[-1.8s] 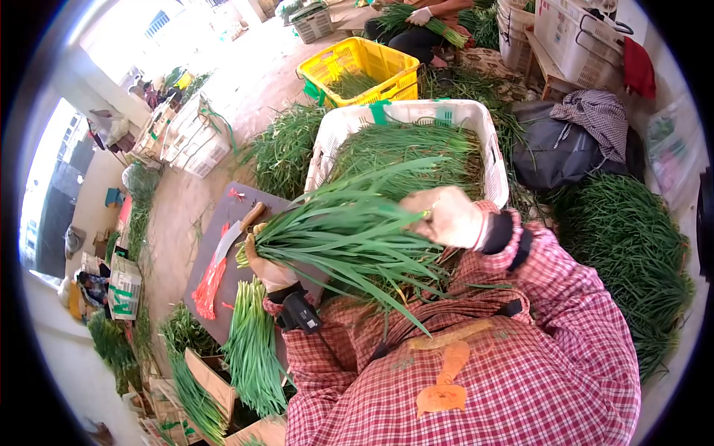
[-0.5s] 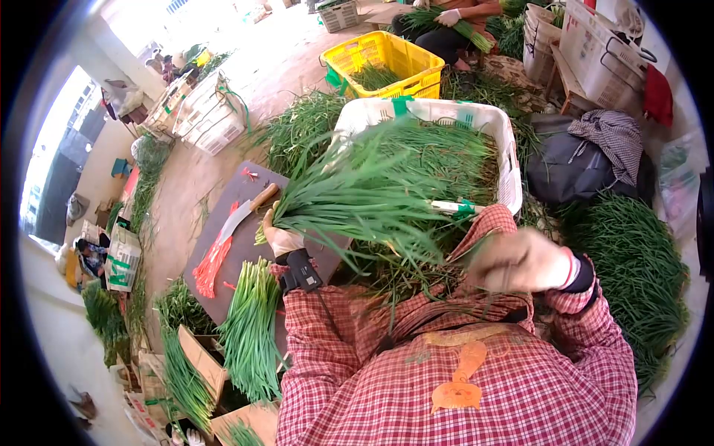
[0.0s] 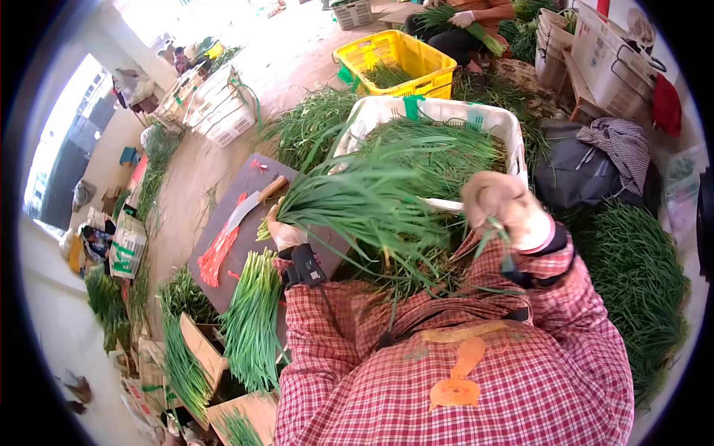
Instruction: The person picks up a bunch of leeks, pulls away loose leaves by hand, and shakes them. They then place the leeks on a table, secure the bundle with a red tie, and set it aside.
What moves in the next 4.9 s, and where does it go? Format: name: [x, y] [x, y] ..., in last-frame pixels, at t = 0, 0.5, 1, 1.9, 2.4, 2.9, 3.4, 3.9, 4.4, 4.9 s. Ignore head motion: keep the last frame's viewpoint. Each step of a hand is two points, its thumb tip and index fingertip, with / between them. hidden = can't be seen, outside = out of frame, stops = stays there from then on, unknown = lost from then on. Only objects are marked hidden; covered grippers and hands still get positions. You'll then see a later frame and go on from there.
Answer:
bunch of long green leeks: [346, 201] [351, 186] [360, 185] [354, 187] [350, 190] [353, 176] [355, 178] [340, 187] [337, 195] [343, 206]
left hand: [272, 206]/[280, 192] [278, 199]/[285, 191] [279, 200]/[286, 191] [281, 195]/[287, 190] [275, 199]/[280, 192] [278, 188]/[285, 180] [276, 190]/[285, 177] [268, 203]/[267, 194] [268, 205]/[269, 195] [265, 202]/[276, 186]
right hand: [493, 214]/[467, 218] [379, 231]/[376, 212] [447, 205]/[453, 168] [405, 242]/[422, 228] [443, 215]/[442, 194] [513, 188]/[504, 205] [403, 239]/[415, 218] [480, 259]/[473, 233] [476, 196]/[467, 217] [383, 290]/[376, 291]

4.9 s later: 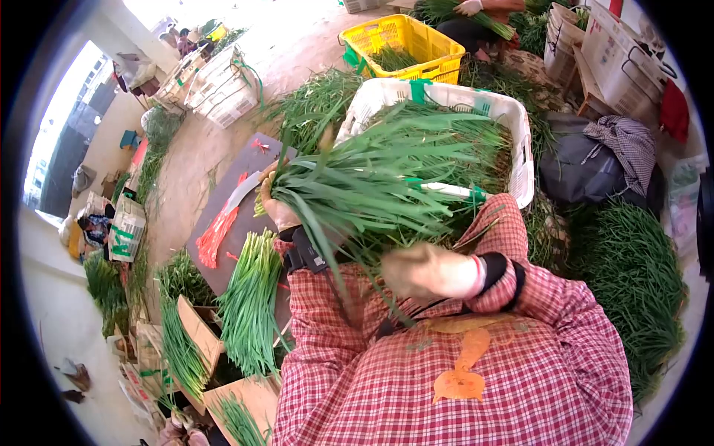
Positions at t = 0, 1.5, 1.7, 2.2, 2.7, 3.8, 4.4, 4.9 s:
bunch of long green leeks: [346, 187] [352, 244] [353, 242] [334, 229] [323, 226] [316, 238] [313, 240] [313, 245]
left hand: [266, 181]/[278, 165] [268, 183]/[276, 184] [264, 186]/[272, 187] [260, 188]/[266, 184] [249, 200]/[252, 205] [236, 201]/[240, 204] [232, 203]/[235, 205] [229, 209]/[233, 211]
right hand: [388, 274]/[380, 275] [429, 224]/[414, 182] [446, 229]/[428, 224] [386, 274]/[377, 254] [465, 285]/[458, 279] [472, 197]/[462, 200] [484, 170]/[473, 172] [467, 188]/[452, 186]

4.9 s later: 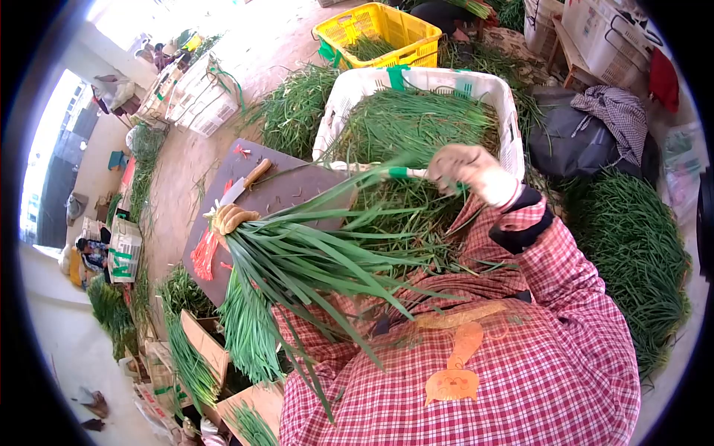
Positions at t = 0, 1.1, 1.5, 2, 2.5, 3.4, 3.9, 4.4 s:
bunch of long green leeks: [299, 248] [319, 219] [324, 200] [287, 157] [218, 174] [149, 254] [241, 305] [240, 320]
left hand: [212, 222]/[216, 224] [235, 203]/[246, 193] [240, 200]/[259, 180] [222, 187]/[229, 174] [147, 206]/[152, 185] [94, 269]/[94, 263] [244, 264]/[228, 259] [254, 267]/[237, 256]
right hand: [450, 174]/[433, 173] [461, 204]/[447, 185] [406, 234]/[397, 217] [440, 204]/[436, 203] [420, 226]/[421, 229] [377, 175]/[387, 201] [404, 259]/[409, 264] [409, 245]/[409, 246]

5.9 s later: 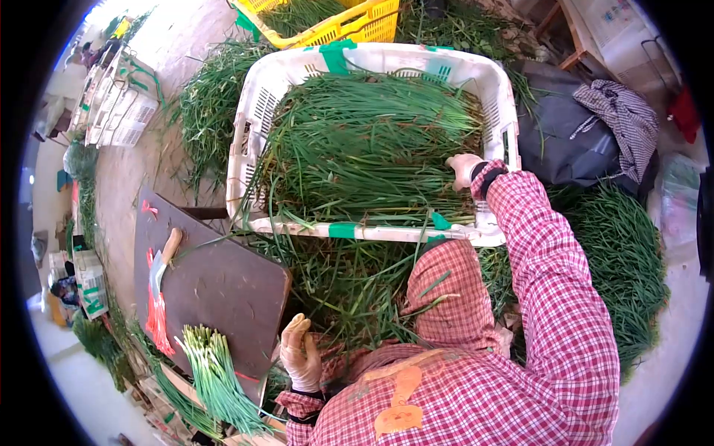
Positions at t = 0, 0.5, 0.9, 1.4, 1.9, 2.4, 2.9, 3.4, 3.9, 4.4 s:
bunch of long green leeks: hidden [393, 214] [393, 214] [393, 214] [393, 214] [393, 215] [400, 204] [399, 216] [344, 185] [285, 133]
left hand: [306, 335]/[308, 322] [313, 324]/[315, 312] [317, 313]/[320, 304] [320, 312]/[322, 302] [330, 308]/[331, 299] [332, 308]/[335, 300] [336, 306]/[341, 298] [347, 296]/[353, 288] [335, 334]/[336, 325] [316, 382]/[317, 376]
right hand: [457, 188]/[450, 165] [461, 210]/[465, 196] [447, 223]/[451, 204] [440, 223]/[454, 203] [440, 225]/[455, 206] [444, 223]/[453, 205] [445, 198]/[447, 201] [455, 228]/[448, 207] [428, 235]/[401, 211] [330, 257]/[291, 190]

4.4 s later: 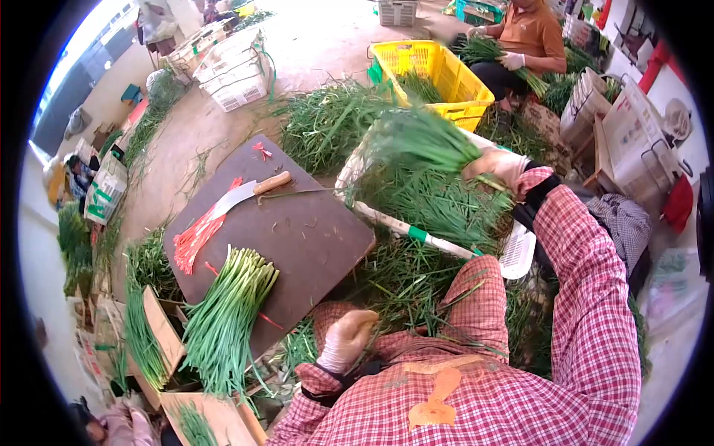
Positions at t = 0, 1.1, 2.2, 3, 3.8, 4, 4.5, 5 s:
bunch of long green leeks: [435, 145] [410, 308] [399, 315] [400, 326] [383, 329] [402, 327] [374, 333] [387, 322]
left hand: [367, 324]/[374, 316] [365, 388]/[391, 352] [381, 378]/[381, 338] [362, 384]/[371, 354] [350, 387]/[369, 365] [372, 383]/[385, 347] [335, 388]/[353, 369] [358, 377]/[366, 371]
right hand: [468, 183]/[451, 158] [501, 272]/[456, 255] [436, 303]/[446, 271] [435, 319]/[423, 296] [484, 268]/[477, 257] [419, 310]/[415, 300] [484, 288]/[478, 275] [435, 315]/[421, 288]

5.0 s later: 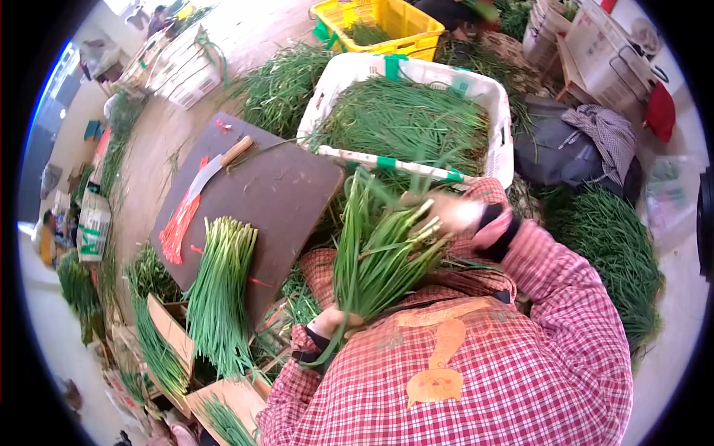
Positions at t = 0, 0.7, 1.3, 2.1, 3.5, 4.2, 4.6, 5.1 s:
bunch of long green leeks: [377, 259] [373, 272] [383, 273] [401, 270] [365, 249] [362, 251] [362, 258] [373, 260]
left hand: [353, 318]/[360, 310] [338, 318]/[338, 279] [345, 321]/[352, 284] [363, 314]/[361, 281] [373, 305]/[380, 284] [362, 311]/[367, 285] [360, 319]/[365, 291] [361, 325]/[371, 295]
right hand: [415, 231]/[395, 207] [442, 184]/[439, 185] [436, 183]/[434, 178] [433, 209]/[435, 212] [374, 256]/[378, 227] [440, 218]/[432, 203] [436, 183]/[442, 179] [439, 180]/[440, 168]

